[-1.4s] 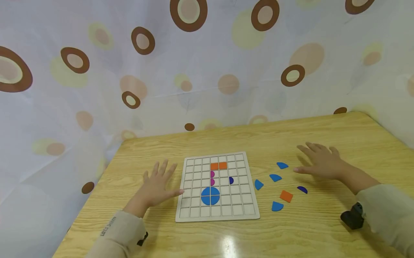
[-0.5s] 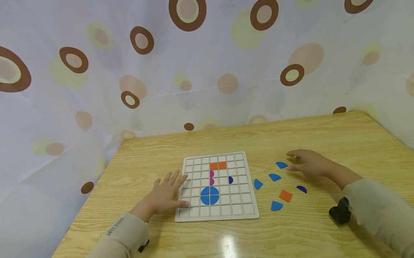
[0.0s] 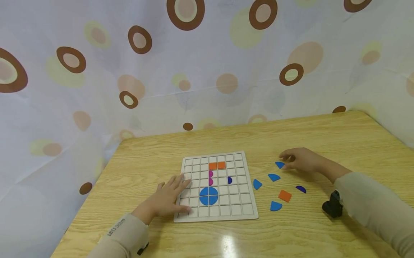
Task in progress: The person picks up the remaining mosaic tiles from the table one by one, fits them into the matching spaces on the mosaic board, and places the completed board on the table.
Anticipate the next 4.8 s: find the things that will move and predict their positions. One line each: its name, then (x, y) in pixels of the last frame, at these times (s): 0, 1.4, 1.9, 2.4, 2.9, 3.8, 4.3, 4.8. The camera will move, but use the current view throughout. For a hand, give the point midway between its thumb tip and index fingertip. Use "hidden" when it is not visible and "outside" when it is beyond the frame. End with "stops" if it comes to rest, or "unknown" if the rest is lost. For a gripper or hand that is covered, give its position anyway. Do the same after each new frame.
blue quarter-circle tile: (280, 165) (280, 163) (281, 164) (281, 166) (281, 166) (266, 171) (259, 172) (250, 176)
right hand: (282, 161) (281, 163) (280, 164) (281, 163) (280, 162) (268, 168) (260, 168) (252, 173)

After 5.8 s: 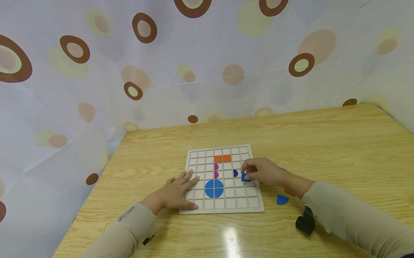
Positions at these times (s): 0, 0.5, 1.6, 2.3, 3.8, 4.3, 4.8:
right hand: (247, 173) (243, 175) (240, 177) (241, 179) (258, 170) (268, 168) (277, 166)

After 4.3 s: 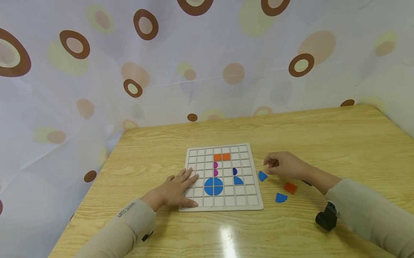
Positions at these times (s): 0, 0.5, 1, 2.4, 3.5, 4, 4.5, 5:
blue quarter-circle tile: (279, 169) (279, 169) (279, 169) (278, 169) (274, 168) (269, 165) (262, 166) (254, 169)
right hand: (268, 167) (276, 164) (282, 165) (280, 168) (278, 167) (273, 164) (265, 164) (257, 166)

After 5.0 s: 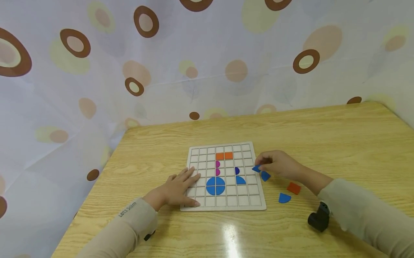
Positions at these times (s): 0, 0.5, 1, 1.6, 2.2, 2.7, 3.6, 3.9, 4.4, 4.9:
blue quarter-circle tile: (257, 168) (250, 169) (242, 169) (235, 175) (232, 180) stops
right hand: (260, 166) (253, 166) (247, 166) (240, 171) (236, 175) (235, 176) (234, 176) (235, 176) (248, 171) (260, 169)

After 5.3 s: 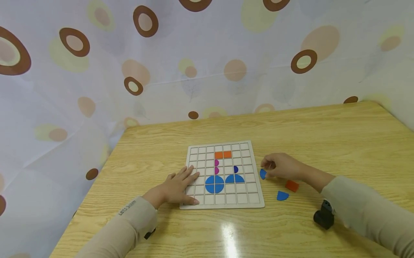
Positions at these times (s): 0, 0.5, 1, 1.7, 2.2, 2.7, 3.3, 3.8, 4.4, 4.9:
blue quarter-circle tile: (263, 174) (263, 174) (263, 173) (265, 171) (263, 169) (259, 169) (253, 169) (248, 169) (239, 176) (236, 180)
right hand: (266, 170) (266, 170) (266, 170) (267, 171) (265, 170) (261, 169) (257, 166) (250, 167) (243, 171) (238, 175)

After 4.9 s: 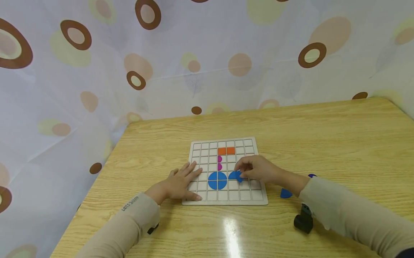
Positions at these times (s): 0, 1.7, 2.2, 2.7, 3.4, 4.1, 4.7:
blue quarter-circle tile: (239, 177) (234, 183) stops
right hand: (241, 172) (237, 179) (237, 180) (238, 179) (249, 176) (263, 176) (273, 181)

